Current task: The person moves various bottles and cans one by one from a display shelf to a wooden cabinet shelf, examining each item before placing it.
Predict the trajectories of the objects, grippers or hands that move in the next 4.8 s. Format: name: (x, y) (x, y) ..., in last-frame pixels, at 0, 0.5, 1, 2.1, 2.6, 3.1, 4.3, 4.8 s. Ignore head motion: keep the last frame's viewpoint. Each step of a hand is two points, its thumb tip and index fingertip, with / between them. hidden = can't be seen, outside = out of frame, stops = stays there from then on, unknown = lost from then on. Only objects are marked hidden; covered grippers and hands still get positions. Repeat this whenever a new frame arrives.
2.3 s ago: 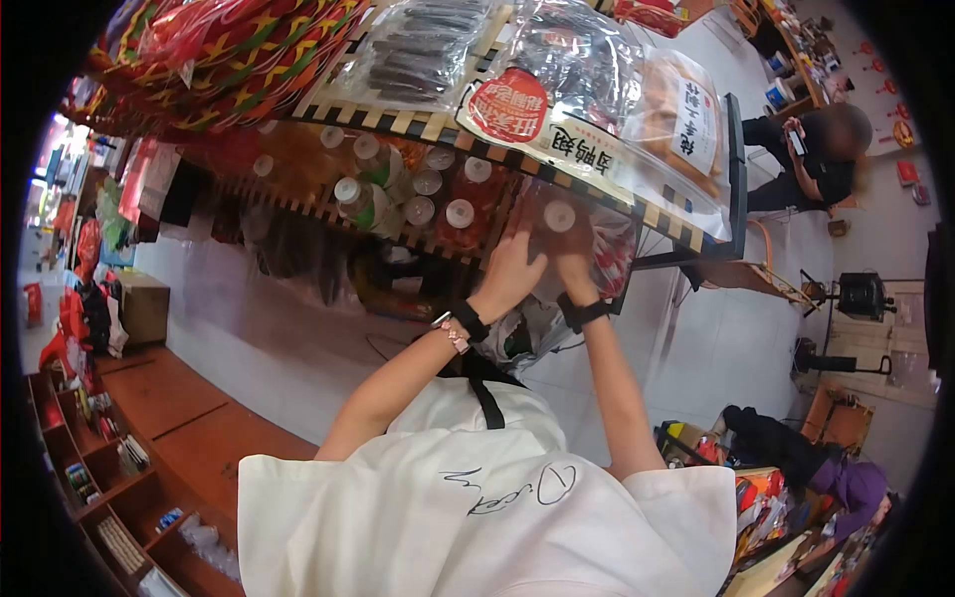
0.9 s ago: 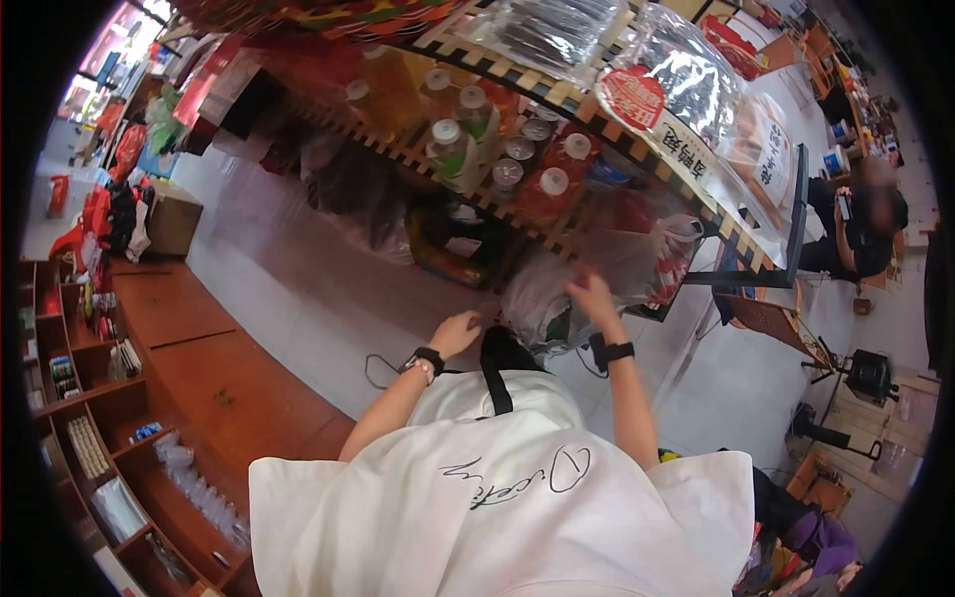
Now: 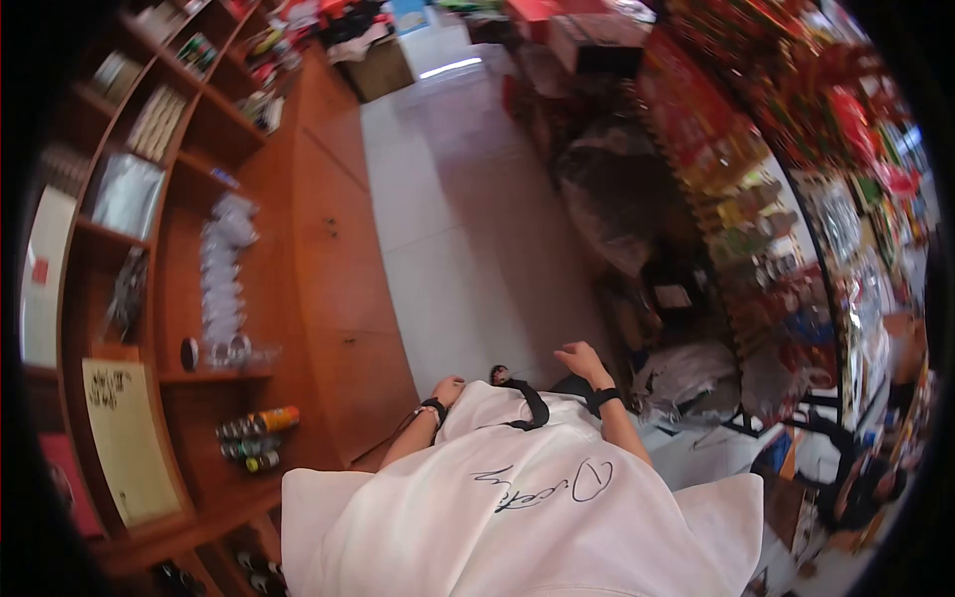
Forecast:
clear water bottle with blue label: hidden hidden (218, 176) (218, 176) (218, 176) (218, 176) (262, 161) (312, 169)
small white earbud: hidden hidden hidden (197, 97) (172, 140) (172, 144) (172, 144) hidden
left hand: (465, 385)/(462, 380) (436, 396)/(433, 393) (409, 352)/(409, 353) (315, 210)/(315, 209) (277, 204)/(278, 204) (264, 176)/(265, 178) (269, 149)/(254, 175) (319, 155)/(311, 185)
right hand: (556, 354)/(564, 349) (481, 333)/(487, 323) (333, 49)/(334, 41) (200, 94)/(200, 92) (171, 137)/(176, 140) (208, 147)/(205, 142) (272, 154)/(253, 170) (317, 161)/(302, 184)

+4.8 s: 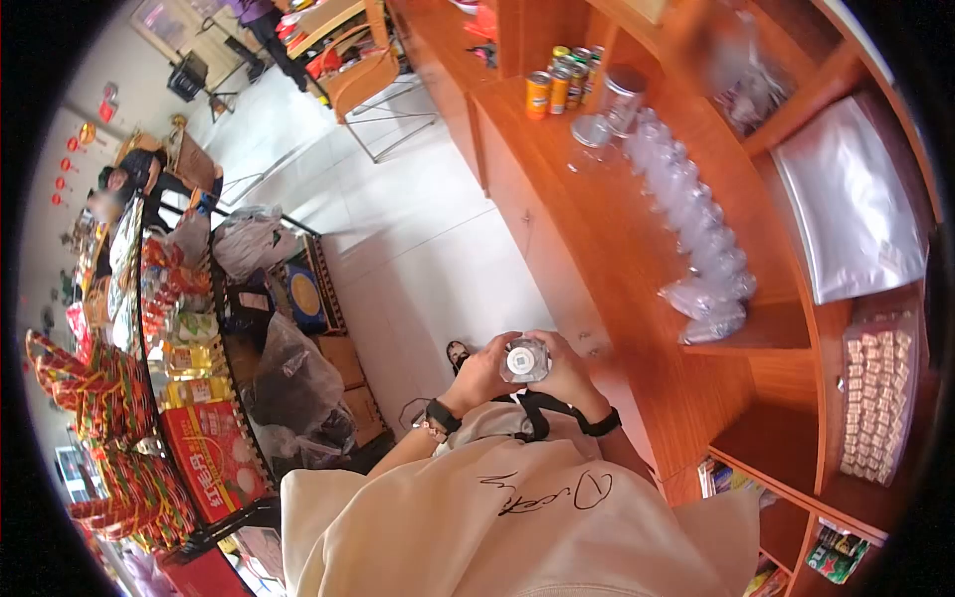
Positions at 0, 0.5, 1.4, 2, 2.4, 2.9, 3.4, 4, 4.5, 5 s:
clear water bottle with blue label: (524, 361) (388, 334) (276, 225) (244, 210) (213, 206) (175, 224) (161, 237) (156, 261) (158, 265) (162, 267)
left hand: (522, 386)/(516, 335) (397, 359)/(378, 315) (297, 238)/(273, 223) (267, 219)/(244, 216) (232, 212)/(215, 212) (194, 229)/(177, 230) (177, 236)/(165, 255) (175, 248)/(171, 267) (174, 251)/(173, 265) (193, 252)/(194, 259)
right hand: (529, 380)/(532, 335) (406, 355)/(394, 309) (304, 235)/(279, 212) (272, 213)/(247, 207) (239, 206)/(219, 204) (197, 222)/(181, 222) (179, 237)/(167, 238) (172, 263)/(160, 264) (173, 266)/(162, 269) (178, 261)/(168, 260)

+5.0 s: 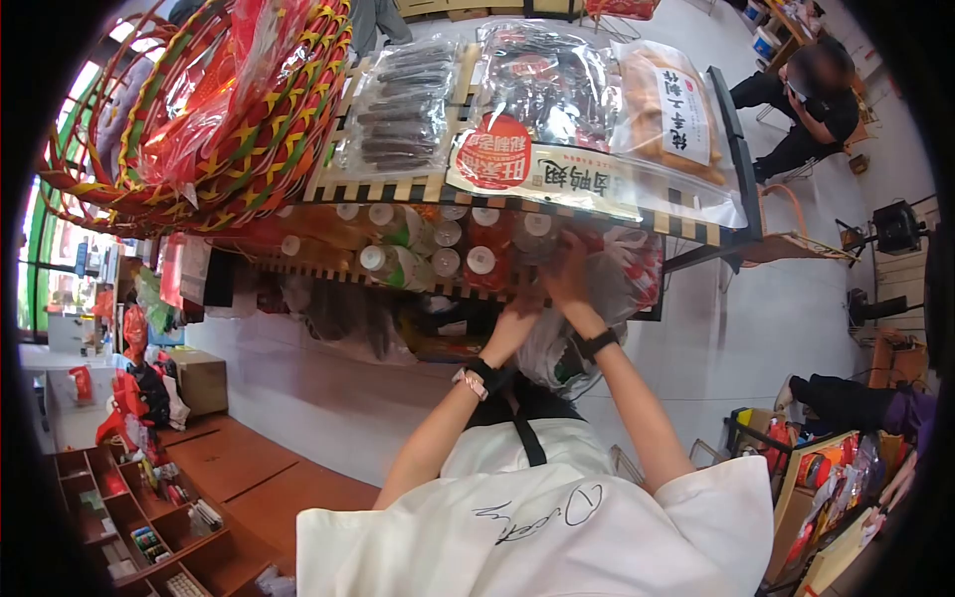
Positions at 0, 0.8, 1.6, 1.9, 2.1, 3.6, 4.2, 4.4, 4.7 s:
orange soda can: outside outside outside outside outside outside outside outside (349, 563)
left hand: (535, 311)/(534, 294) (439, 445)/(438, 436) (435, 544)/(441, 542) (455, 543)/(459, 539) (451, 541)/(455, 537) outside outside outside (362, 573)/(343, 564)
right hand: (540, 268)/(564, 236) (458, 428)/(457, 413) (389, 521)/(383, 511) (381, 530)/(375, 523) (368, 525)/(362, 519) outside outside outside (366, 572)/(344, 558)

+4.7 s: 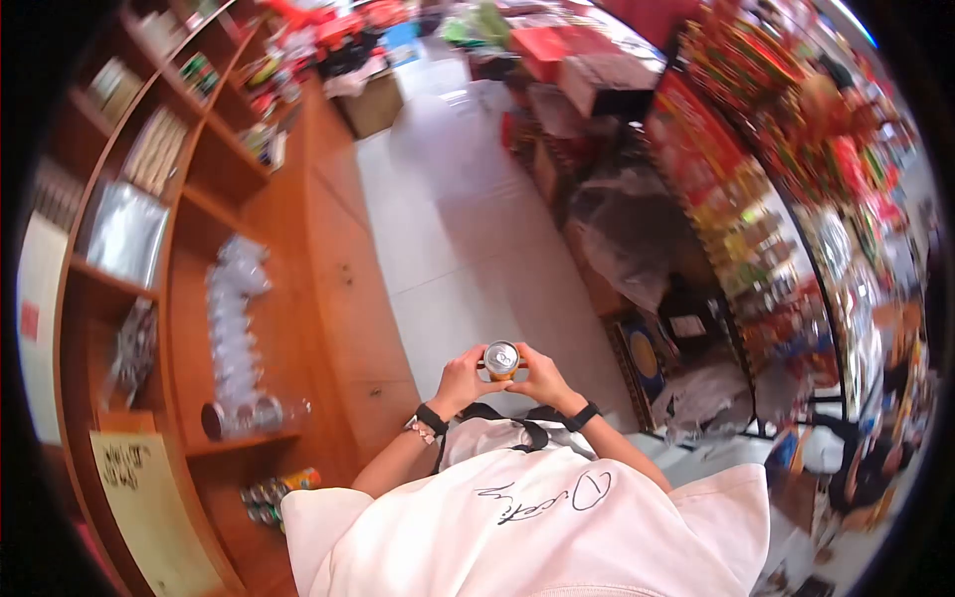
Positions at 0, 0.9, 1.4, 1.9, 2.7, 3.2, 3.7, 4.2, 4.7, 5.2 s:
orange soda can: (501, 361) (698, 394) (748, 348) (733, 318) (740, 323) (727, 333) (724, 369) (683, 402) (603, 431) (513, 468)
left hand: (508, 384)/(493, 354) (701, 406)/(713, 384) (750, 355)/(760, 337) (743, 326)/(745, 307) (745, 334)/(749, 314) (734, 343)/(737, 325) (735, 382)/(735, 358) (696, 416)/(687, 395) (621, 446)/(599, 429) (526, 485)/(501, 471)
right hand: (506, 387)/(507, 351) (692, 403)/(711, 389) (745, 350)/(758, 346) (733, 322)/(744, 316) (736, 329)/(749, 322) (722, 338)/(734, 332) (720, 378)/(731, 365) (679, 420)/(684, 395) (606, 449)/(603, 424) (519, 485)/(510, 458)

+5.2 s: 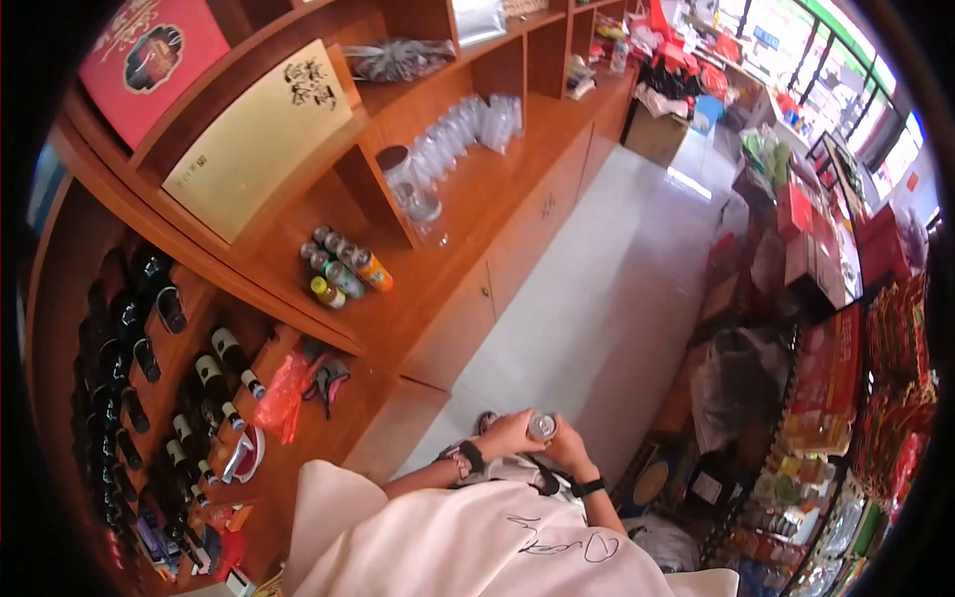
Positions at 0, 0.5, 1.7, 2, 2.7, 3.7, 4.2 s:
orange soda can: (542, 428) (487, 397) (591, 252) (561, 217) (471, 164) (443, 168) (436, 167)
left hand: (543, 446)/(536, 419) (496, 417)/(486, 387) (594, 281)/(577, 259) (569, 244)/(551, 228) (483, 189)/(457, 186) (472, 242)/(464, 249) (379, 264)/(360, 285)
right hand: (530, 445)/(547, 420) (486, 421)/(501, 392) (580, 292)/(586, 269) (556, 257)/(561, 235) (477, 194)/(474, 178) (452, 197)/(435, 173) (485, 213)/(474, 206)

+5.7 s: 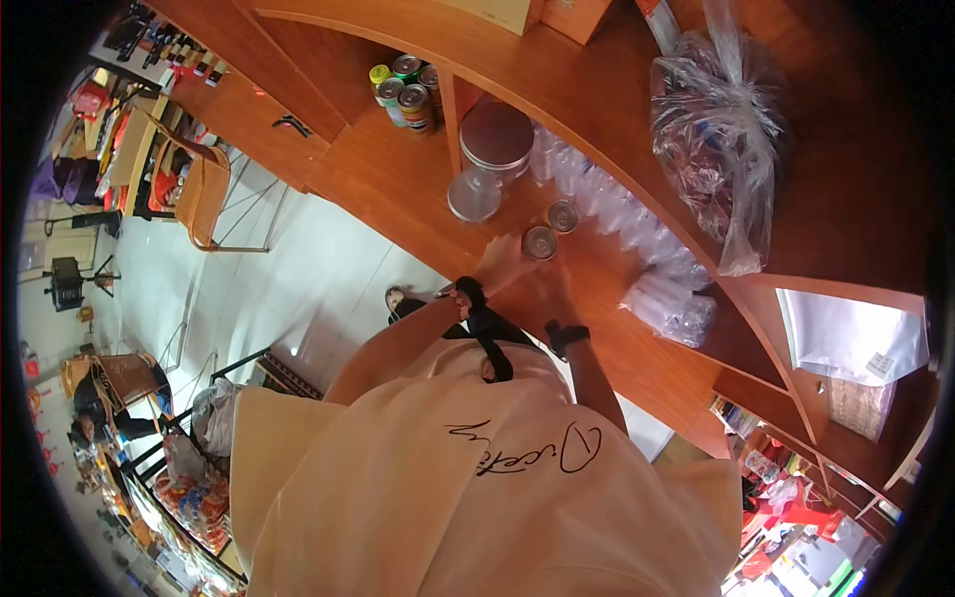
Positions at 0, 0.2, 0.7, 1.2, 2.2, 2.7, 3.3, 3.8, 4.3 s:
orange soda can: (539, 245) (544, 242) (557, 232) stops
brown and yellow can: (416, 107) (416, 107) (416, 107) (416, 107) (422, 109) (383, 192) (482, 285) (535, 265) (534, 257)
left hand: (538, 260)/(531, 240) (547, 262)/(540, 227) (558, 261)/(543, 203) (426, 302)/(428, 288) (383, 156)/(391, 141) (371, 210)/(374, 185) (457, 305)/(470, 274) (514, 273)/(519, 252) (509, 276)/(513, 263)
right hand: (526, 266)/(537, 243) (525, 256)/(546, 233) (536, 245)/(562, 227) (455, 291)/(473, 264) (395, 122)/(434, 107) (376, 209)/(404, 191) (461, 295)/(494, 280) (520, 274)/(548, 266) (518, 268)/(546, 261)

